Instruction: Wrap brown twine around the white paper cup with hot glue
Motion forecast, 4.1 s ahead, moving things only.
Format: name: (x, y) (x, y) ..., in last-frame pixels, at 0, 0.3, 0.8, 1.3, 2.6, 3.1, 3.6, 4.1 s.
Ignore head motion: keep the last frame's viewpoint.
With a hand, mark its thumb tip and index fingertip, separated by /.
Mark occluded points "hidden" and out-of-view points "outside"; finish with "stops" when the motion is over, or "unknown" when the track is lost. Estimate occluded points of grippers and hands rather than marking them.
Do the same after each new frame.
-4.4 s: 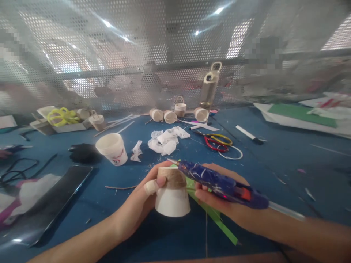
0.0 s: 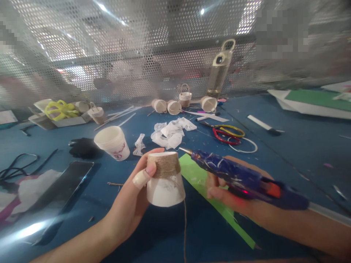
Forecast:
twine-wrapped white paper cup: (165, 180) (172, 180) (173, 180) (174, 181) (183, 191) (183, 192) (183, 190) (183, 188)
blue hot glue gun: (244, 180) (234, 183) (237, 176) (240, 172) (234, 165) (232, 167) (232, 169) (235, 169)
brown twine strand: (185, 223) (193, 223) (212, 217) (216, 218) (221, 226) (222, 227) (219, 227) (221, 225)
left hand: (156, 157)/(163, 151) (168, 163)/(165, 153) (170, 164)/(164, 153) (174, 164)/(168, 154) (175, 174)/(178, 159) (174, 177)/(178, 160) (189, 185)/(181, 159) (178, 177)/(178, 156)
right hand: (208, 188)/(215, 186) (202, 216)/(203, 192) (196, 191)/(198, 189) (202, 185)/(210, 189) (200, 180)/(210, 184) (199, 183)/(212, 180) (200, 181)/(207, 171) (200, 182)/(213, 173)

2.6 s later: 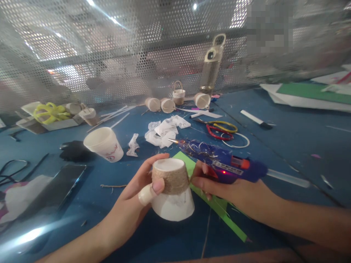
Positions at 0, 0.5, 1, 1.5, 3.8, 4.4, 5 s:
twine-wrapped white paper cup: (172, 190) (172, 191) (171, 189) (173, 187) (154, 181) (153, 178) (152, 179)
blue hot glue gun: (222, 161) (220, 163) (221, 165) (222, 165) hidden hidden (242, 200)
brown twine strand: (209, 223) (209, 224) (207, 224) (209, 222) (184, 216) (178, 218) (172, 222)
left hand: (163, 174)/(168, 158) (162, 176)/(168, 159) (176, 184)/(171, 157) (167, 176)/(168, 155) (144, 161)/(155, 150) (145, 164)/(152, 149) (138, 160)/(149, 147)
right hand: (189, 178)/(200, 181) (188, 181)/(202, 177) (189, 179)/(197, 168) (189, 180)/(202, 170) unknown

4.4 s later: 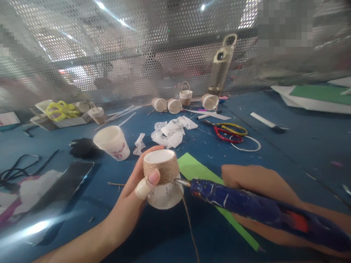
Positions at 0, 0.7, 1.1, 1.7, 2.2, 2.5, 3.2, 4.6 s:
twine-wrapped white paper cup: (163, 179) (162, 179) (162, 179) (171, 180) (174, 178) (175, 180) (177, 183) (181, 190)
blue hot glue gun: hidden (259, 207) (258, 206) (247, 190) (245, 189) (246, 180) (256, 174) (252, 174)
brown twine strand: (189, 221) (184, 225) (181, 226) (191, 227) (200, 228) (213, 226) (226, 227) (227, 229)
left hand: (156, 164)/(161, 149) (150, 160)/(158, 147) (149, 155)/(161, 151) (163, 160)/(165, 153) (170, 168)/(166, 153) (173, 167)/(167, 154) (175, 168)/(170, 157) (174, 169)/(177, 161)

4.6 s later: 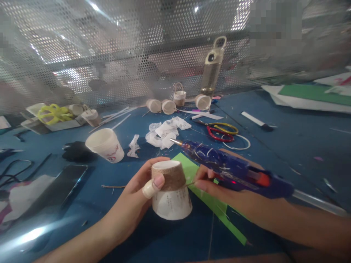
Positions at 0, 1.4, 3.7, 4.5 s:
blue hot glue gun: (235, 172) (230, 176) hidden (227, 186)
brown twine strand: (212, 225) (217, 228) hidden (201, 224)
left hand: (163, 169)/(168, 161) (164, 176)/(174, 162) (176, 176)/(178, 162) (167, 170)/(173, 160)
right hand: (192, 179)/(203, 181) (194, 182)/(211, 182) unknown

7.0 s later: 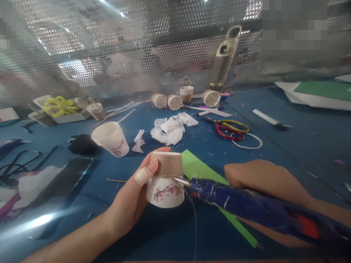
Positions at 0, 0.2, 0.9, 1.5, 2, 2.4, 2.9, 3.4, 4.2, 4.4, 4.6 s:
twine-wrapped white paper cup: (166, 180) (166, 179) (164, 176) (161, 175) (164, 175) (164, 175) (161, 175) (163, 177) stops
brown twine strand: (195, 219) (192, 219) (189, 219) (180, 224) (186, 222) (186, 221) (174, 225) (178, 225) (162, 225) (167, 225) (167, 225)
left hand: (157, 157)/(170, 152) (155, 156)/(165, 149) (151, 157)/(161, 147) (151, 152)/(159, 145) (150, 155)/(158, 145) (151, 158)/(159, 148) (151, 152)/(160, 146) (152, 153)/(162, 147) (147, 153)/(162, 141) (150, 155)/(162, 143) (151, 153)/(165, 145)

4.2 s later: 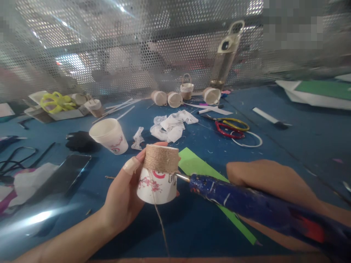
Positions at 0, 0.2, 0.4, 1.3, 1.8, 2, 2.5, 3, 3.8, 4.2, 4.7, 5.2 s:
twine-wrapped white paper cup: (160, 175) (161, 175) (161, 175) (159, 169) (172, 171) (172, 170) (172, 168) (174, 169) (181, 177) (184, 179) (185, 181) (187, 185)
blue hot glue gun: (263, 209) (265, 211) (265, 212) (266, 202) (254, 179) (251, 181) (252, 175) (254, 169) (252, 161) (249, 161) (246, 161) (244, 164)
brown twine strand: (161, 223) (166, 223) (166, 223) (166, 219) (187, 220) (187, 220) (209, 226) (222, 222) (229, 225) (229, 225) (230, 227) (231, 230)
left hand: (146, 150)/(161, 139) (150, 152)/(161, 140) (150, 150)/(165, 142) (148, 144)/(162, 144) (162, 155)/(163, 147) (161, 156)/(161, 145) (166, 158)/(162, 145) (172, 161)/(165, 147) (171, 161)/(172, 149) (173, 161)/(175, 151) (172, 161)/(177, 151) (172, 163)/(183, 156)
right hand: (230, 188)/(253, 197) (232, 188)/(255, 197) (232, 190)/(255, 197) (229, 190)/(245, 195) (206, 218)/(210, 191) (205, 224)/(200, 195) (204, 214)/(209, 206) (204, 180)/(217, 176) (203, 172)/(218, 169) (203, 172)/(216, 169) (202, 173)/(220, 173) (203, 176)/(218, 172)

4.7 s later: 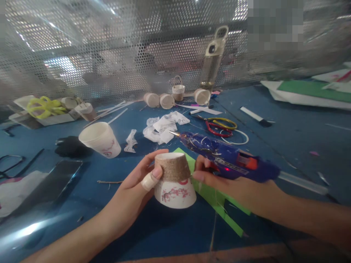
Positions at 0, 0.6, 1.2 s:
blue hot glue gun: (228, 159) (226, 161) (226, 171)
left hand: (161, 162)/(166, 152) (160, 164)/(172, 156) (164, 167)/(176, 159)
right hand: (189, 172)/(206, 171) (190, 174)/(205, 171) (193, 181)/(204, 180)

